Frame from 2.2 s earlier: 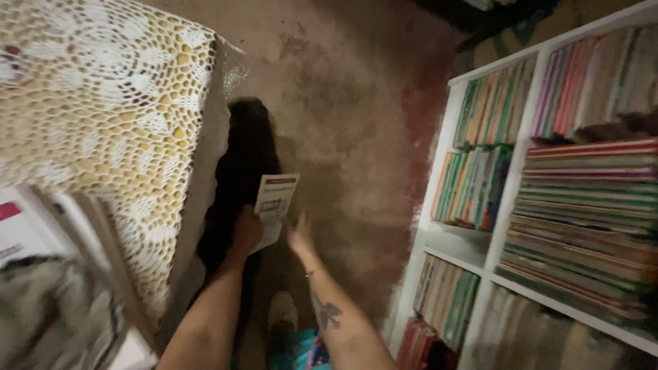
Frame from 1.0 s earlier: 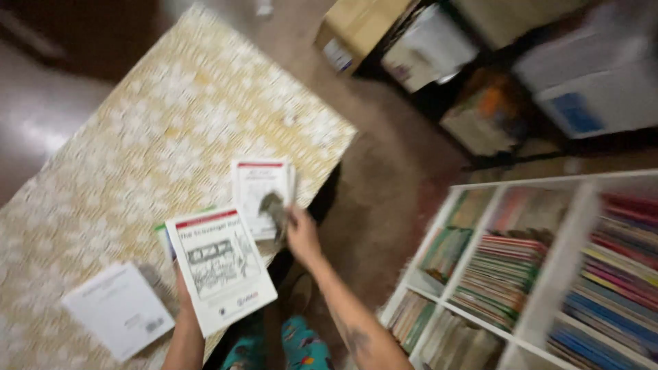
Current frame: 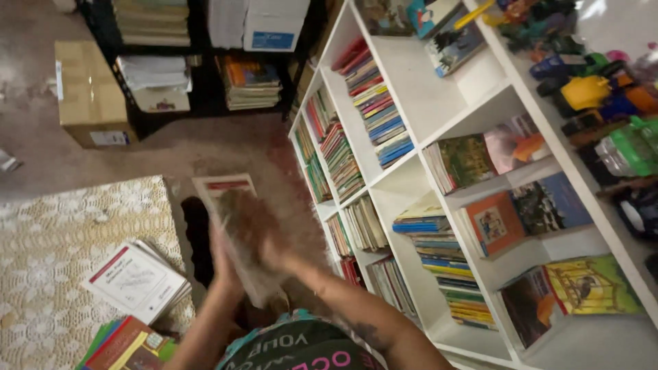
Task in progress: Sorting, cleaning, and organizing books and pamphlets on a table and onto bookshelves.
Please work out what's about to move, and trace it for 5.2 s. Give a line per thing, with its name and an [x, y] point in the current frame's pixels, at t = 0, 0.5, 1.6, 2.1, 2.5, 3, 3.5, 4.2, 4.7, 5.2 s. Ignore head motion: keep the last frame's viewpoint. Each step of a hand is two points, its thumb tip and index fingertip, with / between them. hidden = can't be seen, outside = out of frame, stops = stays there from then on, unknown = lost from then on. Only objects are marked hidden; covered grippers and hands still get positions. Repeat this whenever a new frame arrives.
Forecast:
white booklet 'The Scavenger Hunt': [239, 236] [281, 207] [209, 218] [183, 238] outside [85, 363] [129, 330] [42, 348] [77, 300] [135, 206]
grey cleaning cloth: [245, 221] [226, 253] [284, 232] [186, 303] [140, 307] [149, 266] [145, 268] [124, 295] [163, 278] [216, 221]
left hand: [212, 221]/[243, 208] [233, 187]/[270, 180] [184, 208]/[227, 192] [217, 279]/[197, 256] [176, 336]/[145, 301] [145, 309]/[158, 268] [183, 274]/[198, 251] [114, 321]/[129, 279] [130, 264]/[115, 286] [168, 251]/[156, 247]
right hand: [237, 249]/[234, 213] [224, 272]/[209, 234] [303, 235]/[287, 215] [201, 323]/[175, 278] [156, 338]/[111, 307] [137, 267]/[133, 235] [133, 276]/[129, 244] [115, 315]/[114, 271] [160, 300]/[151, 268] [215, 230]/[216, 214]

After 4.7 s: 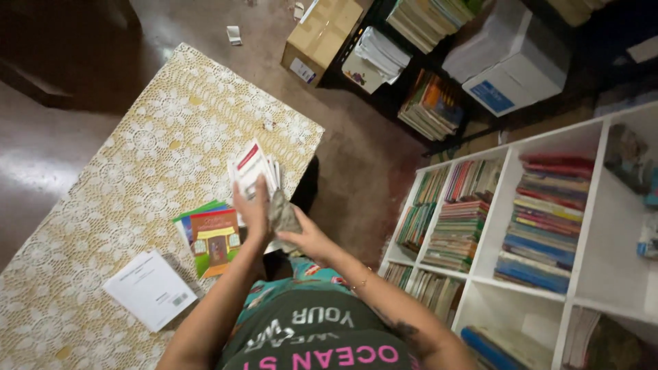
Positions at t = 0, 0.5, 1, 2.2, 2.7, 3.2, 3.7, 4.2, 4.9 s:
white booklet 'The Scavenger Hunt': [265, 211] [314, 165] [304, 142] stops
grey cleaning cloth: [283, 216] [329, 190] [321, 171] [284, 216] [288, 229] [253, 190] [267, 175] [278, 164] [259, 170]
white booklet 'Mrs. Post's Science Class': [250, 173] [250, 173] [250, 173] [255, 205] [246, 229] [276, 232] [278, 216] [287, 213] [278, 210]
left hand: [262, 179]/[237, 182] [284, 187]/[277, 176] [280, 170]/[277, 162] [243, 225]/[227, 220] [247, 231]/[247, 218] [240, 222]/[275, 208] [244, 207]/[268, 185] [230, 224]/[253, 189] [230, 203]/[255, 175]
right hand: [277, 235]/[282, 202] [326, 202]/[333, 189] [317, 181]/[328, 174] [279, 222]/[289, 211] [286, 230]/[294, 215] [255, 210]/[256, 194] [267, 201]/[256, 176] [280, 191]/[266, 161] [260, 190]/[250, 155]

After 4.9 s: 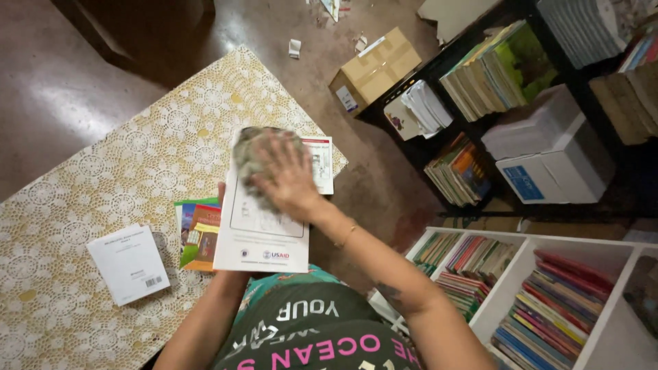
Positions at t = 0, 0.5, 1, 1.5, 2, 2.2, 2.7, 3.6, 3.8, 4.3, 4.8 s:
grey cleaning cloth: [259, 162] [289, 173] [318, 183] [325, 187] [252, 179] [255, 198] [350, 165] [342, 223] [334, 226] [327, 203] [326, 200]
white booklet 'Mrs. Post's Science Class': [264, 203] [263, 199] [268, 193] [257, 190] [235, 192] [230, 180] [293, 143] [308, 187] [306, 195] [309, 174] [307, 167]
left hand: [221, 186]/[254, 166] [254, 180]/[247, 157] [193, 146]/[203, 131] [231, 170]/[252, 158] [226, 165]/[248, 146] [218, 160]/[237, 146] [234, 159]/[227, 158] [277, 202]/[268, 192] [281, 219]/[269, 204] [290, 202]/[278, 191] [294, 197]/[278, 188]
right hand: [255, 182]/[254, 146] [261, 183]/[248, 164] [304, 183]/[294, 179] [308, 187]/[310, 185] [250, 206]/[244, 166] [260, 241]/[246, 189] [340, 161]/[336, 159] [327, 224]/[331, 215] [325, 229]/[328, 226] [324, 211]/[333, 202] [322, 207]/[330, 200]

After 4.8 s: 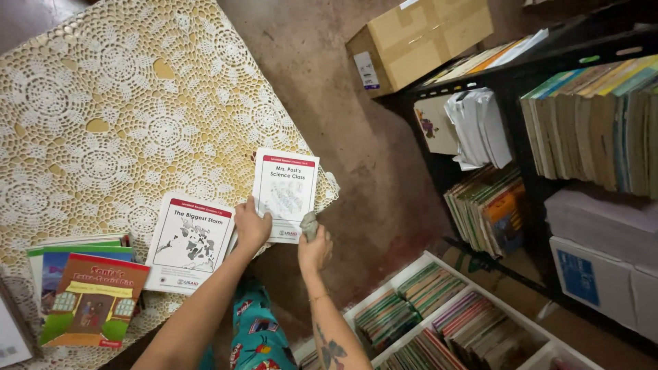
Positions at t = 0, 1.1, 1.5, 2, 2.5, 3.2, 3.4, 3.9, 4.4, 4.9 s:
grey cleaning cloth: [308, 225] [236, 256] [175, 305] outside [102, 336] outside [163, 355] [258, 304] outside outside
white booklet 'Mrs. Post's Science Class': [285, 196] [300, 184] stops
white booklet 'The Biggest Storm': [190, 243] [178, 253] [164, 286] outside outside outside outside outside outside outside
left hand: [268, 214]/[248, 196] [170, 248]/[148, 237] [174, 257]/[188, 242] outside/[42, 358] outside/[136, 302] outside [128, 326]/[179, 295] [172, 312]/[119, 266] [87, 349]/[189, 343] [90, 354]/[181, 297]
right hand: [301, 235]/[315, 226] [230, 274]/[253, 243] [159, 327]/[197, 278] outside outside/[46, 356] outside outside/[155, 347] [245, 335]/[260, 284] outside outside

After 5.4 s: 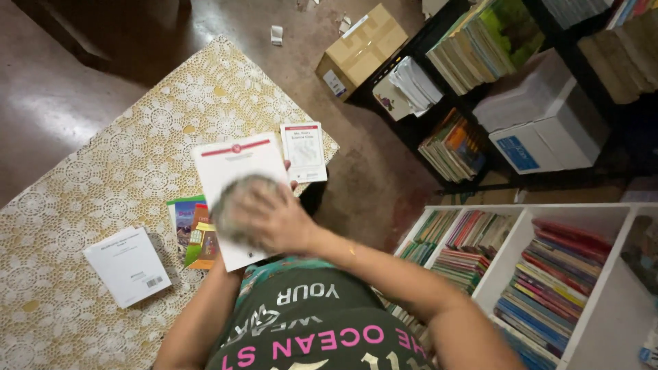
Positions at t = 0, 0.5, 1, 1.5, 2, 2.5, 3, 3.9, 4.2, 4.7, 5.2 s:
grey cleaning cloth: [247, 209] [254, 218] [253, 217] [332, 183] [326, 184] [324, 177] [323, 177] [284, 226] [276, 225] [240, 208] [233, 216]
white booklet 'The Biggest Storm': [245, 197] [259, 203] [245, 183] [309, 169] [312, 150] [307, 145] [304, 145] [302, 137] stops
white booklet 'Benjie's Long Trip': [248, 175] [248, 175] [248, 175] [248, 175] [248, 175] [248, 175] [248, 175] [249, 205] [251, 201] [240, 195] [257, 193]
orange picture book with a house cover: [203, 236] [203, 236] [203, 236] [203, 236] [203, 236] [203, 236] [203, 236] [203, 236] [198, 255] [208, 239] [203, 227]
left hand: [237, 172]/[256, 162] [242, 173]/[243, 176] [251, 173]/[238, 184] [286, 185]/[281, 177] [287, 175]/[277, 168] [290, 174]/[278, 168] [292, 175]/[277, 167] [231, 218]/[221, 213] [235, 212]/[229, 214] [223, 196]/[229, 186] [235, 192]/[258, 180]
right hand: [250, 224]/[235, 200] [266, 203]/[246, 196] [259, 221]/[250, 206] [331, 190]/[336, 176] [326, 187]/[332, 178] [325, 186]/[330, 177] [323, 182]/[331, 174] [283, 221]/[290, 212] [277, 219]/[281, 215] [243, 222]/[245, 208] [227, 239]/[228, 208]

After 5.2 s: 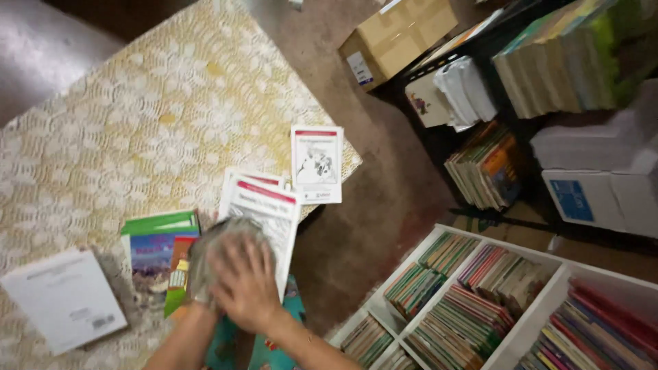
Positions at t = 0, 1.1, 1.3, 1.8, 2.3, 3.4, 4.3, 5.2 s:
grey cleaning cloth: [224, 257] [283, 264] [356, 217] [347, 245] [317, 266] [345, 203] [341, 192] [352, 219]
white booklet 'Benjie's Long Trip': [257, 231] [325, 211] [332, 230] [319, 229] [302, 214] [320, 182] [320, 179] [320, 176]
white booklet 'Town of Makinang': [239, 179] [239, 179] [239, 179] [239, 179] [239, 179] [239, 179] [239, 179] [293, 180]
orange picture book with a house cover: [183, 275] [220, 256] stops
left hand: [230, 223]/[260, 208] [282, 213]/[307, 181] [294, 194]/[332, 194] [258, 202]/[315, 186] [275, 201]/[283, 171] [300, 174]/[290, 165] [295, 188]/[289, 182] [239, 207]/[216, 195]
right hand: [213, 287]/[219, 246] [280, 290]/[272, 253] [339, 247]/[341, 213] [339, 272]/[343, 242] [314, 280]/[318, 239] [342, 215]/[344, 196] [337, 200]/[348, 195] [348, 219]/[359, 216]

